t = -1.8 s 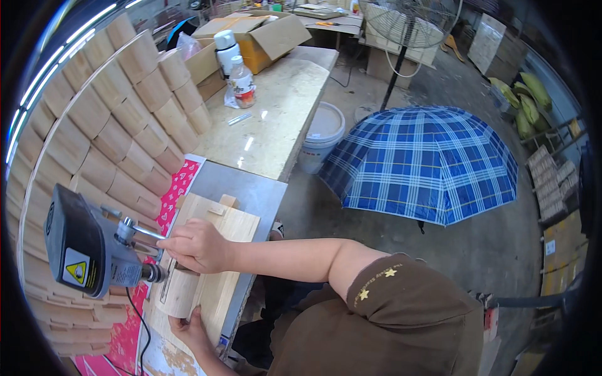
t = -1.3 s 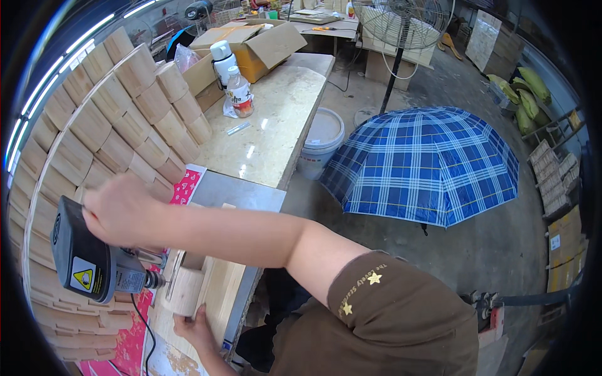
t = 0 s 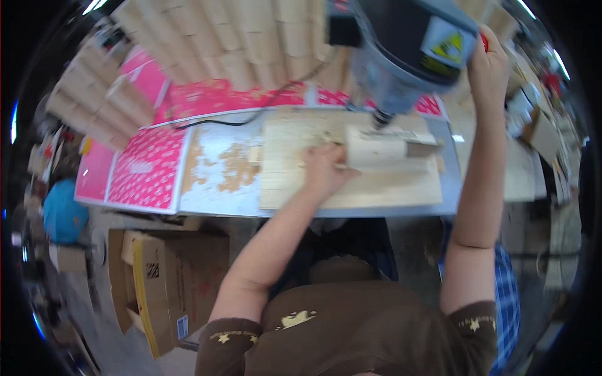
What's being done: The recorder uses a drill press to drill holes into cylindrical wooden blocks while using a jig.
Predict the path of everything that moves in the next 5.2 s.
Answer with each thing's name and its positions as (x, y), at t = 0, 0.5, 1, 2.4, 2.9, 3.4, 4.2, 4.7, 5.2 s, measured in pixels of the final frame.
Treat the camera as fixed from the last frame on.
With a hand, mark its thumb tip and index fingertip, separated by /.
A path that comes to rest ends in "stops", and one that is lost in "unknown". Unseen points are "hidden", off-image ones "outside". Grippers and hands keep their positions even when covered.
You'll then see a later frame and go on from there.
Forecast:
slotted cylindrical wooden block: (375, 149) (378, 146) (294, 178) (351, 147) (351, 148) (358, 144) (382, 142) stops
wooden drilling jig with guide strip: (420, 148) (418, 145) (381, 174) (398, 149) (398, 150) (404, 147) (424, 146) stops
drill press feed lever with red knob: (483, 43) hidden hidden hidden (467, 94) (464, 97) (461, 100) (441, 114) hidden
left hand: (356, 177)/(349, 158) (362, 169)/(350, 156) (275, 168)/(265, 187) (333, 178)/(327, 148) (331, 178)/(325, 150) (337, 177)/(325, 161) (365, 172)/(357, 140) (366, 171)/(357, 139) (368, 169)/(357, 148)
right hand: (473, 42)/(466, 35) (419, 146)/(421, 136) (403, 173)/(410, 159) (418, 126)/(428, 101) (475, 80)/(469, 76) (433, 147)/(429, 137) (478, 106)/(468, 96) (449, 136)/(440, 125) unknown

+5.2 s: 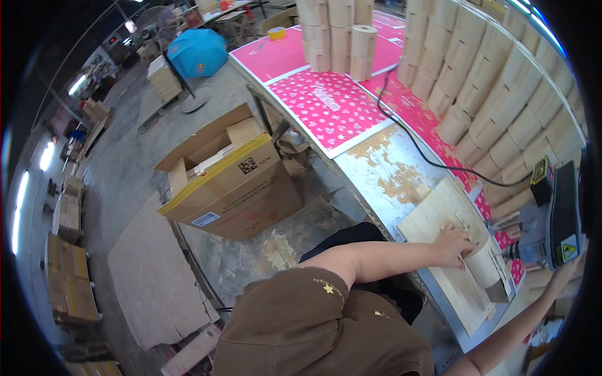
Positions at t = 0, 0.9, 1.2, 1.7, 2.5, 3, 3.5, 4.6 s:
slotted cylindrical wooden block: (484, 263) (418, 205) (397, 170) (431, 254) (435, 238) (442, 272) (479, 257) (465, 247)
wooden drilling jig with guide strip: (499, 290) (464, 301) (458, 303) (457, 301) (463, 310) (458, 306) (492, 282) (484, 277)
left hand: (459, 271)/(467, 253) (414, 191)/(409, 189) (392, 158)/(388, 158) (434, 234)/(414, 234) (435, 215)/(430, 218) (444, 249)/(432, 255) (452, 265)/(464, 241) (439, 254)/(455, 233)

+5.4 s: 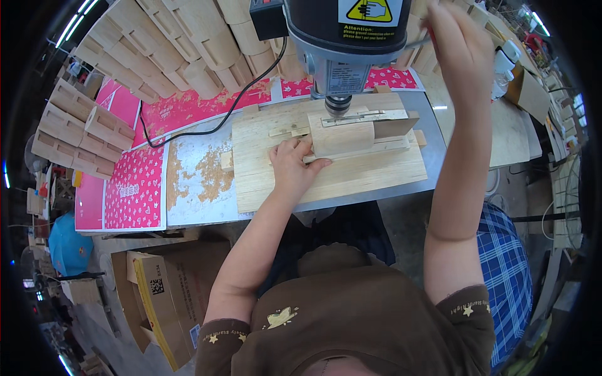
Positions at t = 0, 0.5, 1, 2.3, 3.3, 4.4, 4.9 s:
slotted cylindrical wooden block: (341, 133) (341, 136) (343, 132) (162, 174) (83, 112) stops
slotted cylindrical wooden block: (202, 79) (202, 79) (202, 79) (202, 79) (202, 79) (216, 170) (281, 193)
wooden drilling jig with guide strip: (388, 128) (379, 128) (390, 127) (378, 166) (390, 183) (368, 175) (359, 168)
drill press feed lever with red knob: (420, 40) (395, 89) outside hidden hidden hidden hidden
left hand: (327, 164)/(315, 142) (326, 164)/(316, 144) (332, 160)/(319, 140) (183, 181)/(160, 178) (102, 104)/(84, 121) (199, 159)/(208, 140) (275, 183)/(278, 168)
right hand: (429, 16)/(427, 30) (395, 117)/(391, 109) (399, 13)/(393, 10) (410, 165)/(410, 151) (413, 188)/(416, 170) (402, 180)/(400, 166) (391, 164)/(389, 148)

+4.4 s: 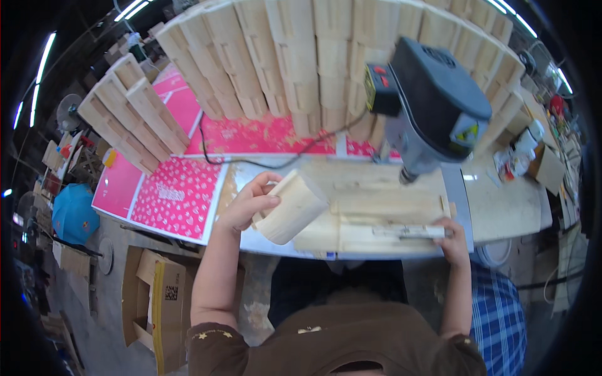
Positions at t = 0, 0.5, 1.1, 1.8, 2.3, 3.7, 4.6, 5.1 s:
slotted cylindrical wooden block: (291, 207) (340, 239) (389, 227) (376, 195) (374, 196) (393, 197) (391, 197) (366, 205)
wooden drilling jig with guide strip: (406, 236) (401, 229) (422, 223) (415, 197) (415, 197) (431, 197) (429, 197) (414, 204)
drill press feed lever with red knob: hidden hidden hidden hidden (475, 96) (465, 152) (466, 85) (468, 91)
left hand: (276, 192)/(282, 177) (337, 230)/(337, 217) (369, 223)/(357, 201) (360, 222)/(356, 196) (354, 222)/(354, 202) (372, 222)/(373, 203) (372, 221)/(369, 204) (349, 224)/(346, 209)
right hand: (433, 243)/(433, 231) (427, 229)/(428, 215) (429, 225)/(432, 213) (425, 196)/(429, 180) (471, 85)/(464, 89) (483, 145)/(477, 154) (465, 84)/(460, 83) (434, 193)/(435, 194)

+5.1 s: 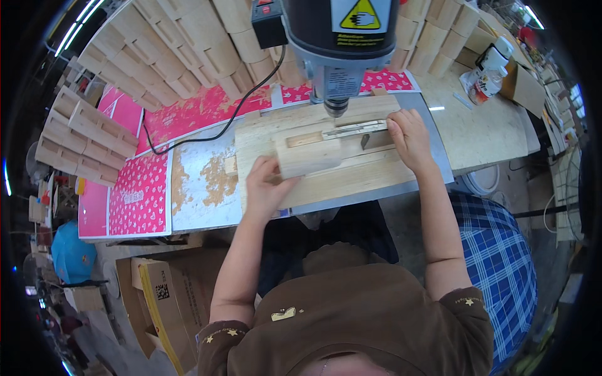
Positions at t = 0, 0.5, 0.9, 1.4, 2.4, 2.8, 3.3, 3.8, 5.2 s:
slotted cylindrical wooden block: (308, 151) (277, 193) (336, 171) (321, 136) (319, 140) (319, 139) (340, 136) (339, 135) (277, 175)
wooden drilling jig with guide strip: (367, 138) (353, 170) (379, 163) (363, 130) (367, 132) (367, 132) (387, 129) (377, 129) (354, 157)
drill press feed lever with red knob: (402, 3) hidden hidden hidden (403, 88) (404, 80) (411, 41) (389, 92) hidden
left hand: (296, 176)/(288, 161) (256, 188)/(256, 204) (318, 185)/(310, 180) (309, 171)/(294, 144) (308, 174)/(297, 147) (307, 173)/(296, 147) (326, 168)/(315, 142) (325, 167)/(313, 143) (253, 165)/(254, 180)
right hand: (388, 122)/(391, 123) (378, 150)/(381, 149) (376, 164)/(384, 146) (363, 134)/(362, 110) (408, 111)/(402, 107) (414, 93)/(409, 95) (418, 16)/(414, 24) (390, 119)/(385, 114) (368, 148)/(375, 134)

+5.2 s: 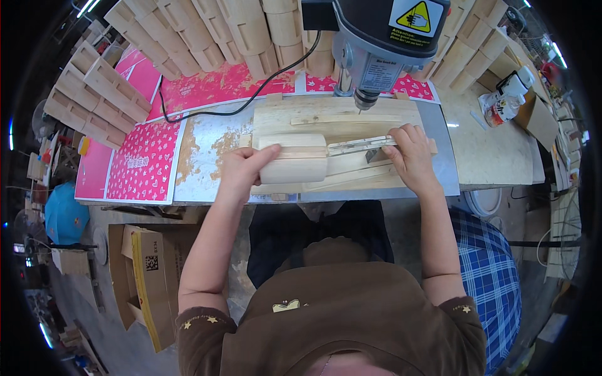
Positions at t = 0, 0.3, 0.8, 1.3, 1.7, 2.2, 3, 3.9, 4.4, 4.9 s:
slotted cylindrical wooden block: (293, 159) (332, 153) (352, 127) (343, 130) (338, 131) (336, 131) (359, 129) (361, 129) (286, 158) (182, 161)
wooden drilling jig with guide strip: (371, 153) (380, 151) (392, 130) (390, 132) (386, 131) (384, 133) (405, 132) (406, 132) (367, 158) (380, 162)
drill press feed lever with red knob: hidden (448, 11) (448, 24) (448, 37) (447, 49) (416, 98) (429, 86) (448, 17) hidden hidden
left hand: (270, 145)/(267, 160) (316, 145)/(309, 161) (333, 170)/(324, 135) (323, 161)/(317, 132) (320, 163)/(315, 136) (319, 163)/(315, 136) (341, 159)/(336, 132) (349, 155)/(340, 134) (267, 182)/(260, 167) (186, 169)/(170, 163)
right hand: (385, 146)/(394, 135) (385, 149)/(394, 135) (397, 139)/(394, 105) (442, 55)/(455, 33) (454, 28)/(447, 31) (410, 120)/(406, 115) (441, 100)/(437, 105) (434, 35)/(427, 27) (391, 159)/(396, 146) (407, 165)/(413, 151)

